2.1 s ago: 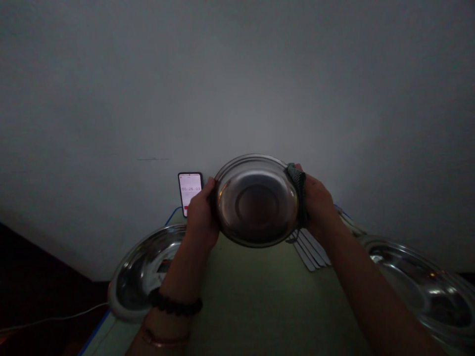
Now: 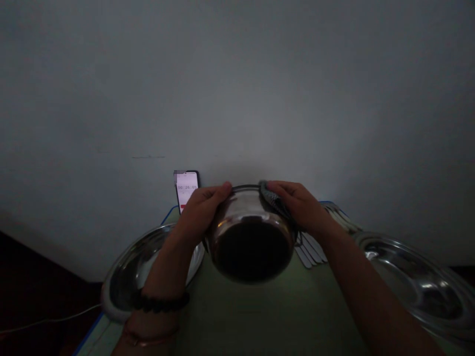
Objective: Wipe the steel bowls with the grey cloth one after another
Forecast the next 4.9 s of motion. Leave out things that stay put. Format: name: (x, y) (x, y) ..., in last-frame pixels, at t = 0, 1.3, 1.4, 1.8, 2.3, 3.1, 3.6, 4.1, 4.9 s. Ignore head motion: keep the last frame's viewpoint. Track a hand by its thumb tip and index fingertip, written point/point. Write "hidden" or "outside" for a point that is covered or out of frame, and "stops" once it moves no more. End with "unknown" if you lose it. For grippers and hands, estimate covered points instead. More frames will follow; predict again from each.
small steel bowl: (252, 235) (260, 240) (255, 251) (245, 197) (253, 236) (258, 238) (245, 186) (257, 242) (251, 193)
grey cloth: (273, 201) (281, 203) (270, 211) (290, 193) (275, 194) (272, 205) (281, 200) (277, 200) (293, 197)
left hand: (234, 183)/(231, 205) (230, 185)/(236, 201) (249, 199)/(247, 222) (201, 174)/(210, 182) (232, 182)/(232, 207) (244, 194)/(244, 212) (208, 185)/(220, 177) (235, 185)/(240, 204) (213, 183)/(221, 185)
right hand: (264, 184)/(262, 202) (269, 186)/(272, 203) (260, 200)/(266, 216) (288, 165)/(273, 181) (269, 179)/(265, 197) (262, 190)/(262, 207) (286, 175)/(273, 179) (268, 188)/(263, 200) (284, 177)/(280, 182)

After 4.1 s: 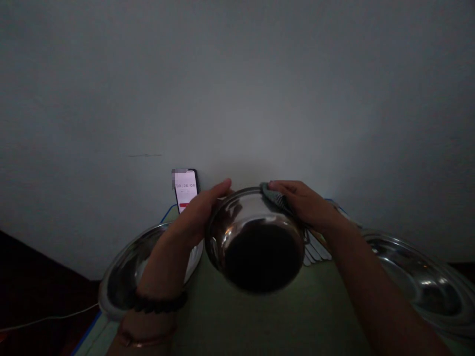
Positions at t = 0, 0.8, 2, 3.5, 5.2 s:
small steel bowl: (255, 240) (249, 191) (240, 189) (232, 205) (246, 213)
grey cloth: (275, 198) (292, 194) (277, 204) (233, 188) (252, 187)
left hand: (232, 182)/(237, 202) (210, 181)/(218, 182) (204, 186)/(212, 178) (216, 158)/(233, 191) (230, 166)/(241, 184)
right hand: (266, 185)/(261, 198) (283, 174)/(278, 179) (274, 179)/(269, 181) (224, 215)/(222, 175) (259, 183)/(247, 160)

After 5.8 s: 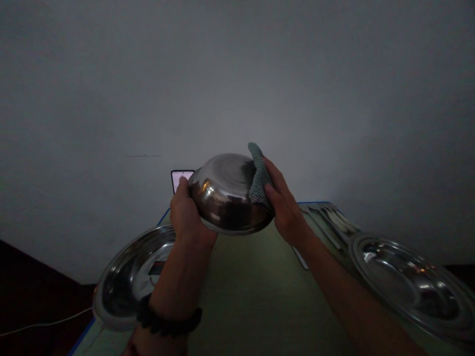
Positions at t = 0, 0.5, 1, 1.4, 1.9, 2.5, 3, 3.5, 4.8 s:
small steel bowl: (231, 194) (244, 221) (240, 198) (238, 206) (256, 232) (249, 237) (245, 194) (257, 237) (254, 235)
grey cloth: (258, 178) (248, 198) (273, 177) (242, 191) (277, 197) (280, 212) (291, 205) (290, 206) (293, 203)
left hand: (187, 179)/(200, 173) (238, 172)/(239, 187) (202, 170)/(214, 172) (221, 172)/(235, 182) (265, 190)/(252, 229) (251, 200)/(233, 230) (196, 170)/(210, 184) (241, 185)/(238, 209) (225, 177)/(229, 208)
right hand: (266, 187)/(260, 158) (243, 211)/(236, 172) (279, 178)/(268, 156) (240, 219)/(232, 177) (272, 187)/(259, 180) (265, 192)/(274, 209) (278, 176)/(270, 182) (275, 184)/(277, 201) (280, 181)/(275, 197)

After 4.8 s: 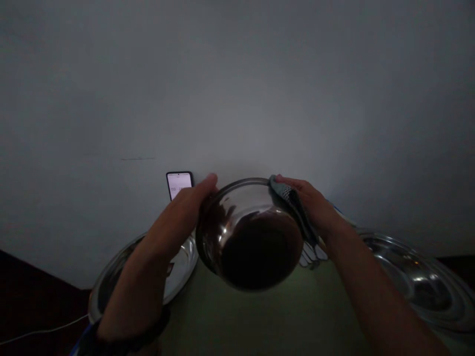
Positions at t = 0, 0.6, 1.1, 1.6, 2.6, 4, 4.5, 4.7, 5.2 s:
small steel bowl: (250, 234) (242, 233) (234, 189) (244, 217) hidden (225, 191) (253, 214) (250, 214) (243, 234)
grey cloth: (289, 202) (278, 205) (274, 209) (292, 201) (294, 173) (263, 186) (254, 190) (296, 175) (268, 203)
left hand: (219, 178)/(224, 208) (223, 182)/(220, 206) (186, 187)/(202, 186) (205, 175)/(211, 190) unknown
right hand: (275, 180)/(270, 196) (266, 179)/(262, 196) (273, 187)/(262, 188) (274, 182)/(270, 191) (321, 161)/(300, 160) (259, 196)/(265, 160) (255, 188)/(247, 162) (322, 149)/(288, 143) (251, 189)/(262, 208)

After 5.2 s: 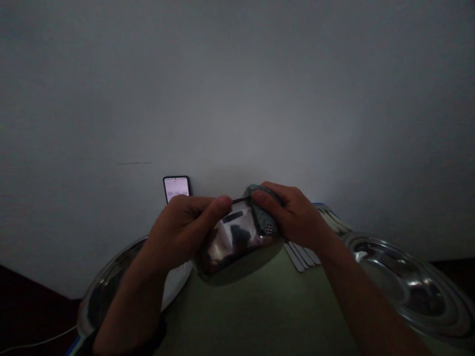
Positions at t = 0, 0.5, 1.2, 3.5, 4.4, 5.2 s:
small steel bowl: (239, 240) (238, 233) (227, 275) (246, 261) (229, 192) (235, 250)
grey cloth: (264, 209) (280, 203) (275, 257) (281, 233) (277, 202) (274, 218)
left hand: (230, 203)/(212, 239) (208, 186)/(204, 214) (244, 217)/(233, 246) (232, 205)/(225, 224) unknown
right hand: (248, 195)/(259, 214) (266, 181)/(267, 198) (249, 229)/(256, 235) (258, 206)/(267, 217) (281, 170)/(280, 189) (257, 197)/(267, 211)

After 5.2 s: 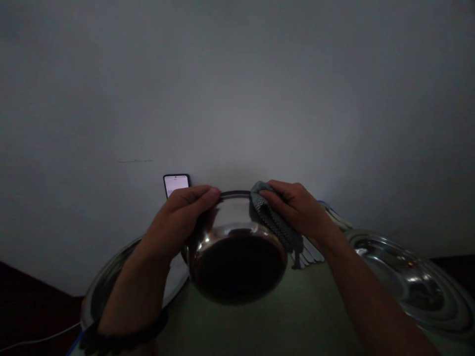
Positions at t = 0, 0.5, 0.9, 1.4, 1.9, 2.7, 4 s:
small steel bowl: (236, 247) (228, 188) (247, 266) (231, 237) (231, 182) (219, 189) (253, 210)
grey cloth: (275, 216) (271, 205) (283, 216) (276, 215) (275, 195) (277, 174) (249, 185)
left hand: (225, 193)/(222, 211) (187, 183)/(192, 177) (228, 198)/(232, 208) (217, 186)/(215, 207) (203, 180)/(207, 181) (201, 190)/(203, 164) (234, 196)/(240, 165)
right hand: (258, 194)/(268, 208) (279, 172)/(275, 190) (263, 196)/(267, 211) (257, 187)/(262, 205) (281, 171)/(275, 184) (299, 157)/(282, 162) (243, 196)/(255, 169)

